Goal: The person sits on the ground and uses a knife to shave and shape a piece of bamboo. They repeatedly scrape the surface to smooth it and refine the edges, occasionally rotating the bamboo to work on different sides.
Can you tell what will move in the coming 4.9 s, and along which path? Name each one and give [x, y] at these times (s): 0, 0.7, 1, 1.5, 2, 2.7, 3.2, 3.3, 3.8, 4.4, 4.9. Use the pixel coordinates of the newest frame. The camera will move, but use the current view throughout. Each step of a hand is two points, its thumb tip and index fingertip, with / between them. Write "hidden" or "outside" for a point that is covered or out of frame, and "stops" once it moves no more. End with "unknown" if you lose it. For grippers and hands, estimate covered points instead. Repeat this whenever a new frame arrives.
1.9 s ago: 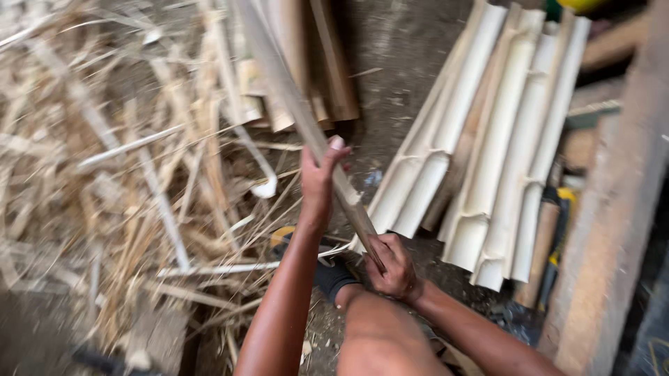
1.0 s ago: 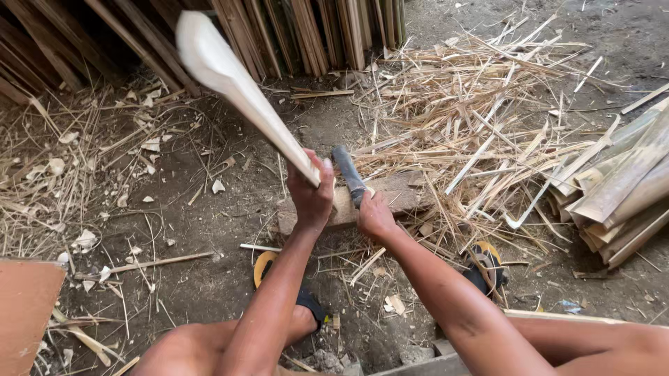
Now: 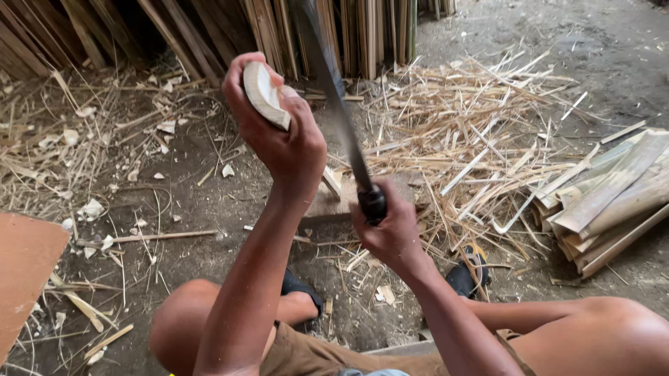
split bamboo piece: [274, 104] [259, 121] [268, 147] [261, 175] [284, 191] [286, 188] [283, 195] [281, 187] [273, 186] [259, 173] [262, 172]
black-handled knife: [342, 115] [344, 181] [332, 173] [363, 215] [327, 195] [333, 164] [311, 165] [319, 184] [326, 187] [344, 195] [321, 192]
left hand: [288, 93]/[264, 63] [275, 124]/[237, 79] [251, 128]/[218, 93] [227, 154]/[196, 130] [258, 193]/[236, 159] [261, 191]/[239, 167] [264, 190]/[241, 163] [256, 187]/[231, 159] [251, 168]/[224, 140] [229, 159]/[208, 127] [233, 157]/[210, 126]
right hand: [359, 210]/[370, 203] [358, 222]/[368, 218] [356, 230]/[361, 220] [378, 254]/[383, 246] [346, 259]/[355, 252] [358, 265]/[370, 256] [347, 260]/[355, 248] [345, 240]/[351, 230] [350, 241]/[351, 235] [354, 238]/[360, 236] [338, 246]/[343, 239]

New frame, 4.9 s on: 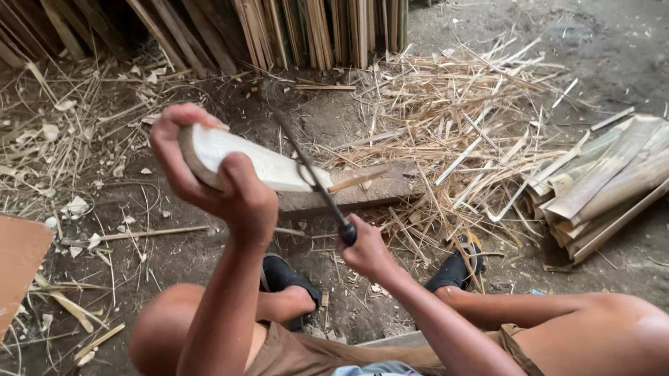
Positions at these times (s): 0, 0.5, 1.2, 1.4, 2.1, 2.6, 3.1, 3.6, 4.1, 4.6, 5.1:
split bamboo piece: [259, 163] [244, 159] [260, 150] [263, 151] [234, 148] [232, 152] [229, 149] [235, 159] [226, 163] [237, 165] [280, 194]
black-handled knife: [318, 184] [329, 182] [326, 135] [330, 181] [333, 181] [335, 183] [336, 189] [353, 202] [338, 194] [356, 199] [317, 184]
left hand: [229, 148]/[204, 115] [198, 125]/[176, 107] [225, 116]/[198, 88] [229, 118]/[204, 90] [181, 116]/[164, 100] [174, 127]/[155, 111] [176, 130]/[154, 105] [173, 133]/[152, 117] [153, 133]/[126, 116] [178, 142]/[158, 125] [255, 200]/[229, 178]
right hand: [335, 237]/[340, 231] [349, 219]/[354, 212] [346, 224]/[351, 211] [346, 225]/[350, 218] [352, 226]/[356, 221] [361, 226]/[362, 220] [357, 239]/[360, 233] [361, 245]/[366, 236] [360, 240]/[361, 234] [375, 240]/[375, 236] [343, 251]/[354, 247]

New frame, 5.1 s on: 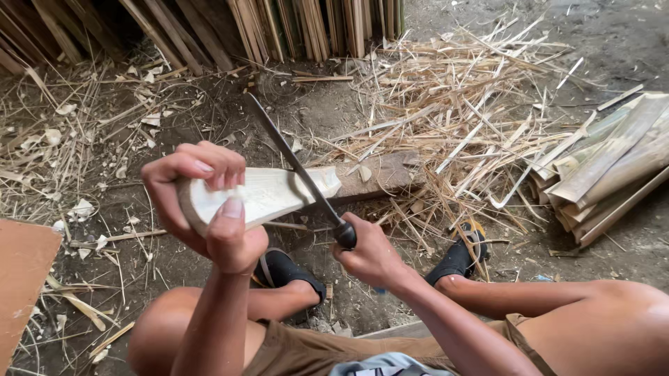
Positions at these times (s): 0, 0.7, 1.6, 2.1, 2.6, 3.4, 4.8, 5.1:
split bamboo piece: [261, 194] [258, 192] [256, 187] [256, 188] [232, 180] [250, 166] [241, 157] [245, 157]
black-handled knife: [306, 180] [315, 183] [310, 181] [324, 198] [323, 181] [340, 176] [341, 178] [304, 170]
left hand: [235, 202]/[207, 180] [222, 183]/[193, 160] [211, 195]/[177, 168] [213, 190]/[177, 165] [174, 161]/[143, 141] [219, 136]/[208, 123] [202, 150]/[183, 126] [208, 136]/[186, 114]
right hand: [336, 246]/[347, 242] [336, 237]/[346, 230] [344, 247]/[350, 240] [337, 237]/[342, 233] [348, 227]/[352, 220] [344, 218]/[352, 218] [361, 224]/[364, 222] [337, 238]/[342, 229]

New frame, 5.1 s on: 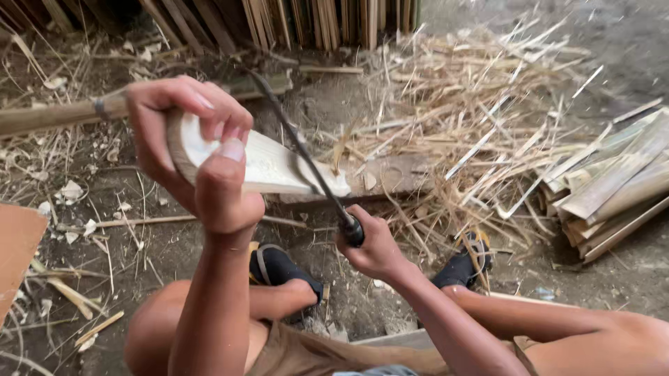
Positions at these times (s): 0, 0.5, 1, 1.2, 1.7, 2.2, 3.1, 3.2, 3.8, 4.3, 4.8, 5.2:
split bamboo piece: [263, 164] [252, 157] [231, 144] [224, 143] [215, 159] [215, 161] [225, 167] [212, 164] [207, 164] [236, 158] [249, 167] [230, 159]
black-handled knife: [314, 169] [352, 185] [405, 179] [401, 185] [376, 207] [369, 213] [327, 198] [332, 183] [324, 181] [371, 198] [319, 170] [321, 172]
left hand: [225, 139]/[203, 116] [196, 157]/[167, 127] [135, 118]/[157, 76] [139, 122]/[160, 76] [113, 148]/[144, 106] [109, 142]/[141, 110] [114, 156]/[156, 123] [93, 152]/[130, 114] [101, 143]/[138, 104] [132, 136]/[188, 98] [139, 156]/[195, 124] [115, 154]/[171, 124]
right hand: [343, 240]/[349, 232] [369, 230]/[374, 226] [393, 208]/[395, 211] [392, 209]/[396, 211] [379, 239]/[382, 234] [375, 249]/[378, 247] [330, 223]/[332, 234] [340, 214]/[341, 229] [340, 218]/[346, 228] [377, 214]/[380, 233] [339, 220]/[346, 237] [336, 211]/[339, 224]

